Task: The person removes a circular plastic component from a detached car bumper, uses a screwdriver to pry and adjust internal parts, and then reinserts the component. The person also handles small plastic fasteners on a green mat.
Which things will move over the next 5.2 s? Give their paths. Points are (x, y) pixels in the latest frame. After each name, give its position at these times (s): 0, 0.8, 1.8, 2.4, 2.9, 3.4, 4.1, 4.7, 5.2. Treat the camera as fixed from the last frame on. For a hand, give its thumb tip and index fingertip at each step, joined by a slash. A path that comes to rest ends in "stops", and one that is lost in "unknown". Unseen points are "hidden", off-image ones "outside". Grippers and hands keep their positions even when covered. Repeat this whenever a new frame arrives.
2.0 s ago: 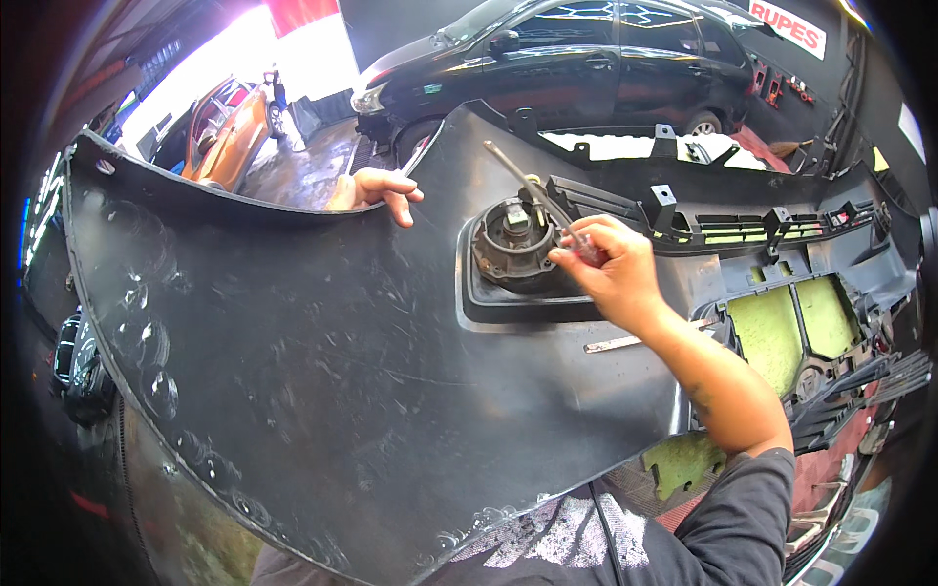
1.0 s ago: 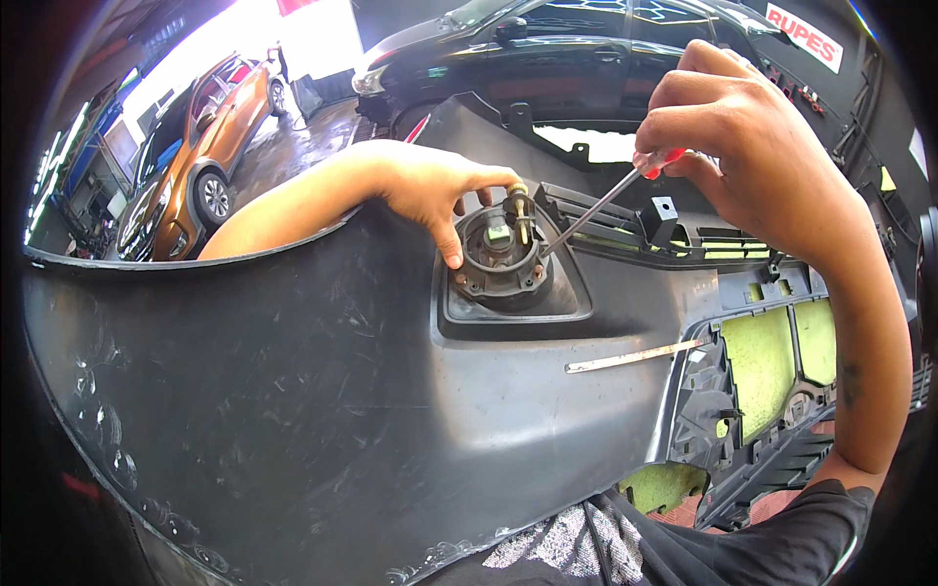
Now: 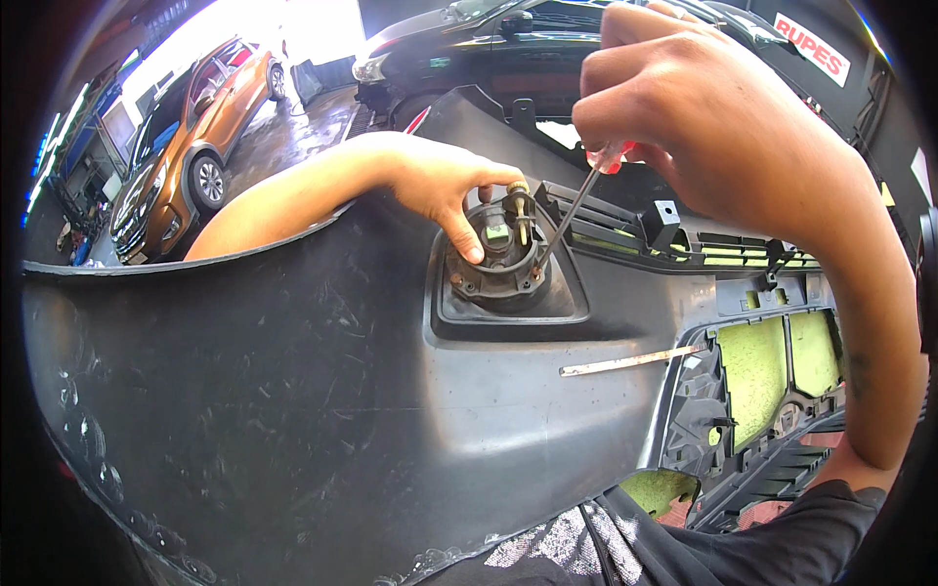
red-handled screwdriver: (598, 170) (564, 154) (551, 154) (537, 160) (578, 171) (564, 160) (569, 186) (581, 192) (581, 193)
left hand: (472, 264)/(515, 199) (471, 263)/(515, 200) (456, 266)/(514, 203) (452, 267)/(501, 205) (457, 263)/(511, 204) (465, 264)/(528, 208) (466, 265)/(531, 212) (459, 266)/(522, 207) (469, 264)/(525, 208)
right hand: (645, 156)/(641, 146) (595, 138)/(596, 124) (553, 95)/(572, 70) (538, 82)/(595, 87) (563, 37)/(565, 98) (581, 6)/(541, 50) (612, 38)/(591, 68) (645, 25)/(618, 72) (649, 39)/(599, 86)

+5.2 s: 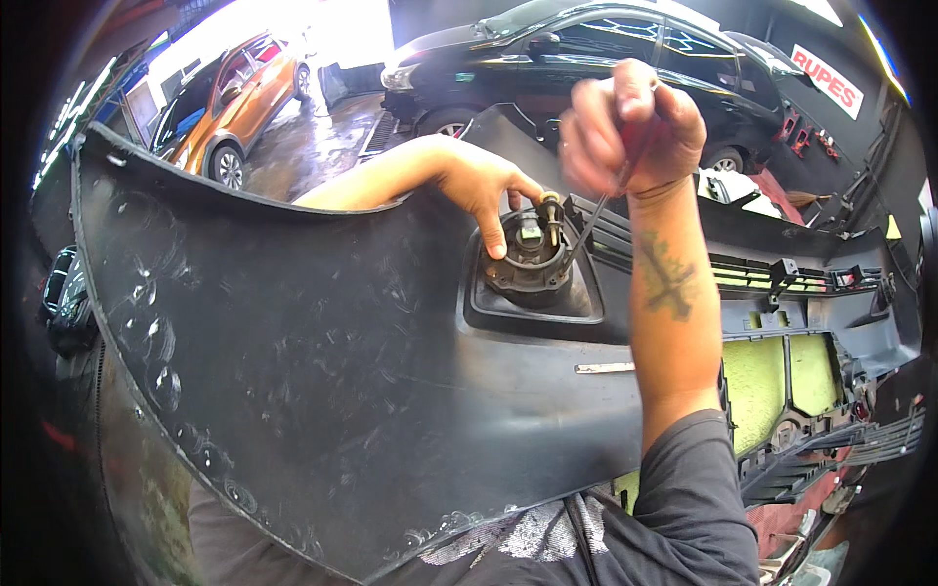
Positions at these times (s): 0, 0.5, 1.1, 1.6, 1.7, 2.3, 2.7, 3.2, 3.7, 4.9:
red-handled screwdriver: (610, 190) (585, 172) (598, 162) (595, 178) (592, 175) (581, 185) (570, 189) (564, 242) (580, 186) (551, 226)
right hand: (664, 78)/(628, 112) (571, 56)/(539, 84) (625, 39)/(575, 38) (619, 43)/(568, 77) (650, 50)/(597, 51) (670, 73)/(633, 73) (586, 46)/(552, 55) (596, 46)/(569, 30) (587, 57)/(565, 25) (601, 60)/(544, 33)

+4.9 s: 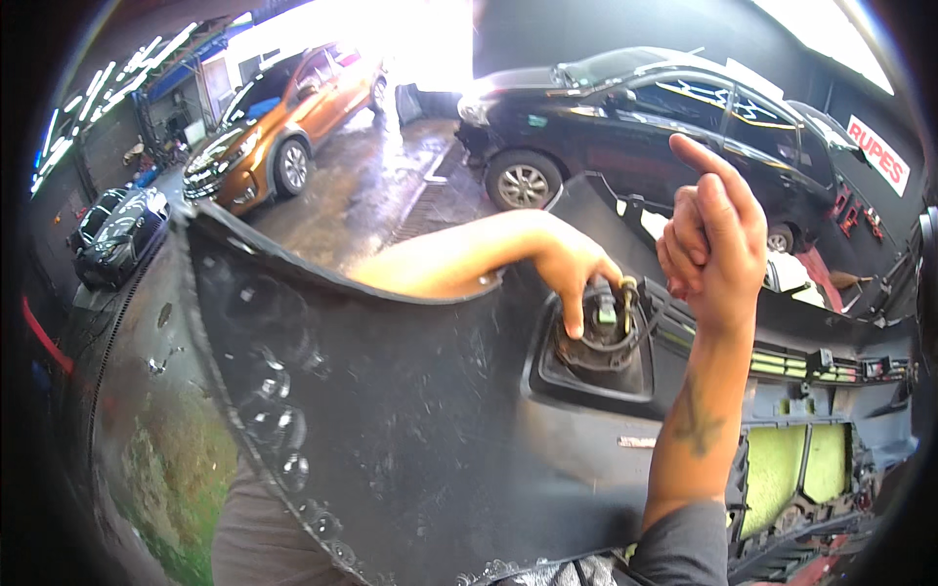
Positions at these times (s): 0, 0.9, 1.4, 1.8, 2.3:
red-handled screwdriver: (654, 319) (669, 282) (659, 311) (676, 306) (675, 305)
right hand: (726, 178)/(679, 137) (693, 172)/(665, 208) (697, 166)/(676, 184) (727, 176)/(696, 176) (731, 206)/(690, 197)

